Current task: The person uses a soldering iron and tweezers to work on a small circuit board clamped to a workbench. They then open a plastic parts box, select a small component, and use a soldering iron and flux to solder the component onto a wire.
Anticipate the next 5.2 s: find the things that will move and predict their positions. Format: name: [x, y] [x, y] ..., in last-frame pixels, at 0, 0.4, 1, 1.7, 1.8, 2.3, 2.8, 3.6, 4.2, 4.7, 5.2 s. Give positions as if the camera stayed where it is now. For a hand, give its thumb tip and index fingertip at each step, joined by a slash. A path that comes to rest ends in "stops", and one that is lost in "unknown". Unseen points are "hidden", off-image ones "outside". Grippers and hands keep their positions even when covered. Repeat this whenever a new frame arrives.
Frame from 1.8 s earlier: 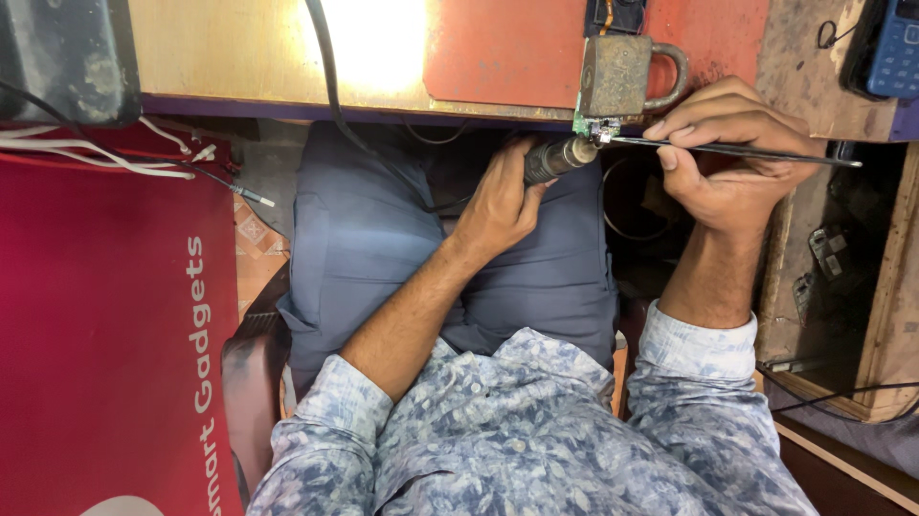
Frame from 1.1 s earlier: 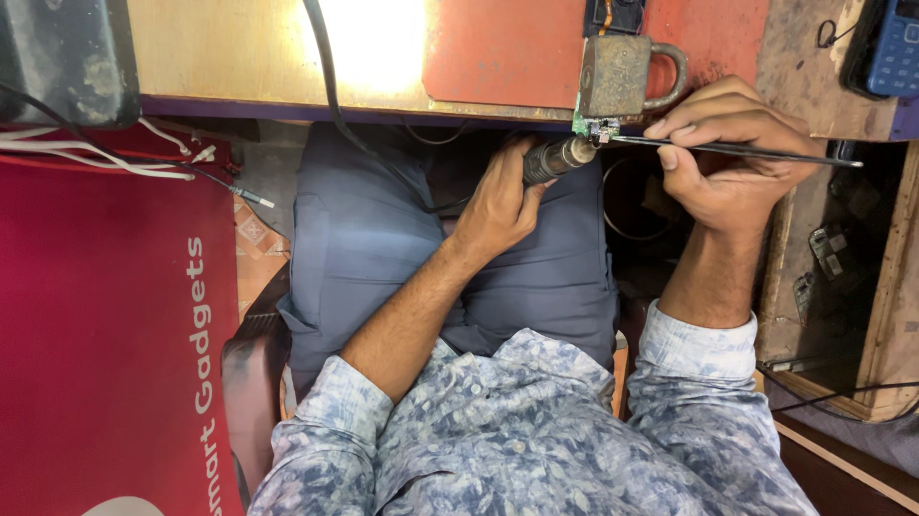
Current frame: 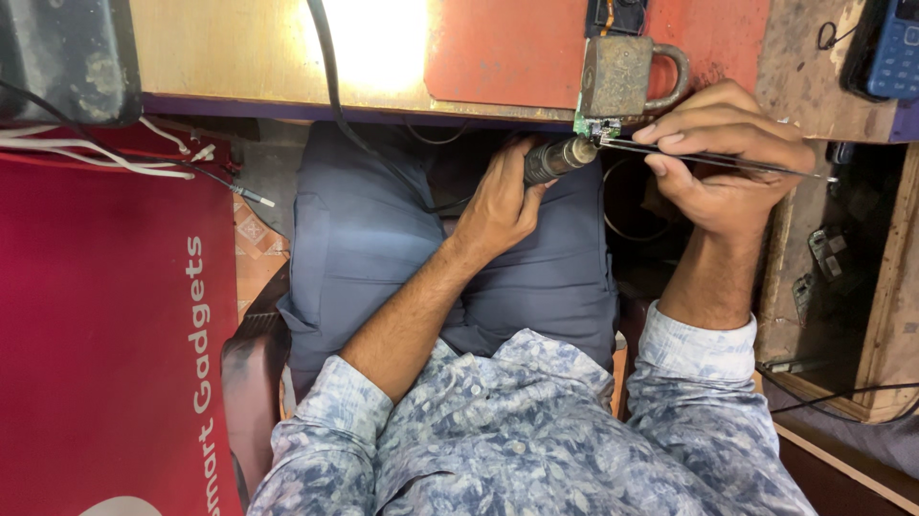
long black tweezers: [719, 159] [722, 158] [726, 155] [723, 159] [724, 160] [732, 157] [733, 158] [731, 160] [735, 160] stops
right hand: [646, 153]/[670, 137] [646, 151]/[674, 137] [651, 143]/[674, 135] [645, 155]/[674, 136] [645, 155]/[676, 136] [652, 151]/[681, 134] [651, 151]/[681, 134] [652, 154]/[682, 137] [656, 148]/[680, 139] stops

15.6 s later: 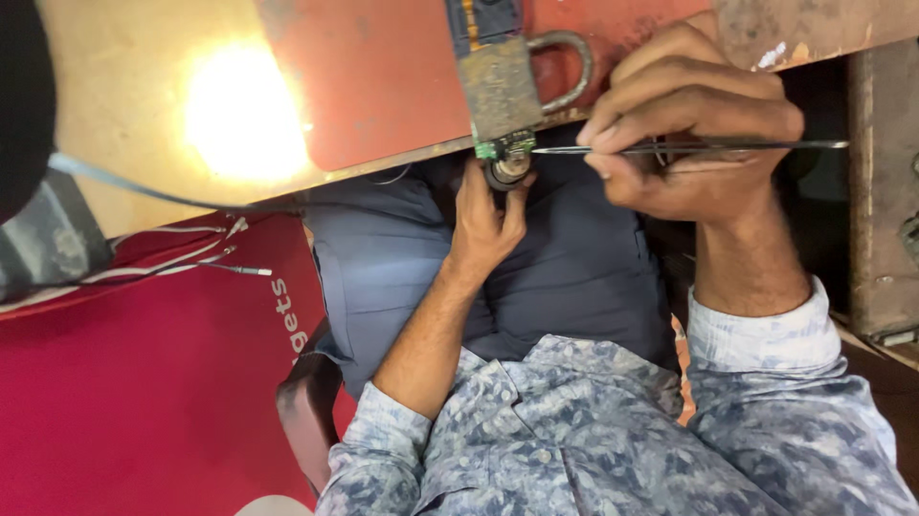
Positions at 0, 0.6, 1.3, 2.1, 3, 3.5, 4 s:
hot air rework gun: [505, 171] [501, 178] [511, 176] [517, 174] [524, 171] stops
long black tweezers: [689, 146] [677, 164] [661, 173] [664, 164] [664, 168] [665, 164] [677, 160]
right hand: [584, 151]/[605, 130] [572, 162]/[590, 148] [566, 174]/[588, 159] [570, 159]/[596, 144] [571, 168]/[596, 151] [572, 169]/[595, 148] [593, 168]/[611, 136]

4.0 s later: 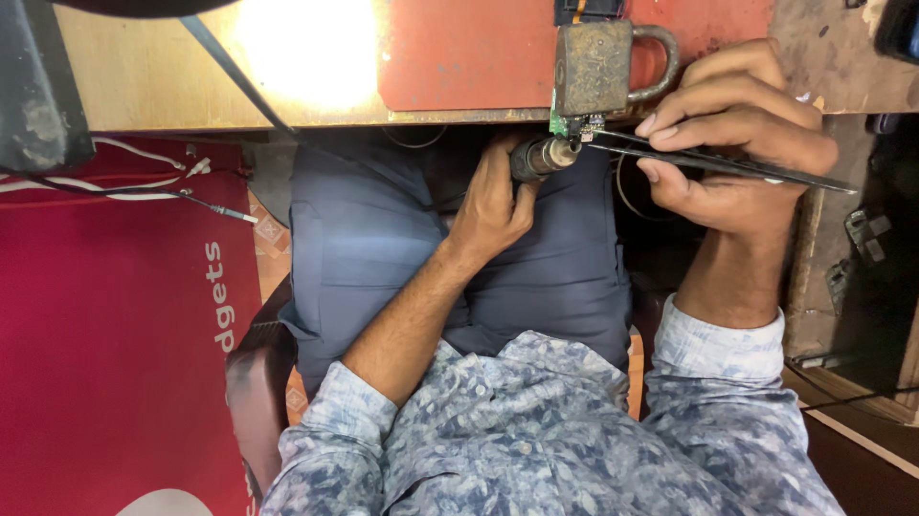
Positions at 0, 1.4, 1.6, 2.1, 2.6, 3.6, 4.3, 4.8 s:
long black tweezers: [722, 163] [727, 153] [744, 144] [744, 146] [745, 150] [741, 151] stops
right hand: [635, 160]/[661, 130] [637, 144]/[663, 124] [650, 138]/[675, 117] [650, 136]/[677, 115] [651, 147]/[677, 121] stops

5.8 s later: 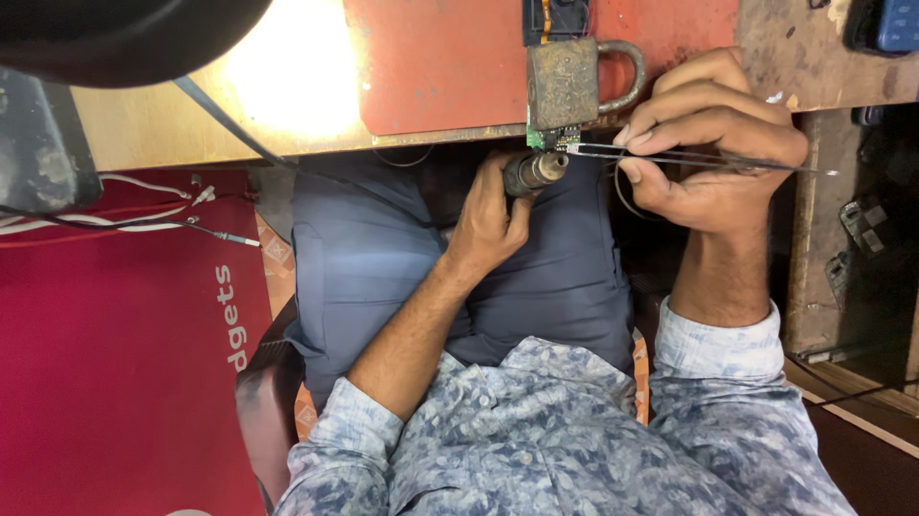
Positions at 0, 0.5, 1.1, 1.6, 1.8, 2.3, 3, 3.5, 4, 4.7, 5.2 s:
hot air rework gun: [531, 172] [532, 170] [524, 198] [453, 274] [409, 317] outside hidden hidden hidden hidden hidden
long black tweezers: [704, 161] [712, 154] [738, 151] outside outside outside [764, 252] [755, 236] [880, 291] outside outside
tiny silver charging connector: [573, 148] [580, 145] [598, 139] [858, 19] hidden hidden hidden hidden hidden hidden hidden
left hand: [526, 191]/[517, 156] [528, 189]/[518, 152] [521, 208]/[522, 173] [506, 283]/[478, 233] [463, 359]/[420, 263] outside [109, 437]/[83, 392] [258, 385]/[240, 361] [284, 361]/[267, 346] outside [451, 186]/[440, 122]
right hand: [616, 157]/[639, 135] [626, 155]/[649, 130] [650, 150]/[674, 125] [902, 49]/outside [893, 18]/outside outside [737, 216]/[758, 212] [728, 201]/[745, 196] [861, 230]/[894, 236] outside [910, 23]/outside

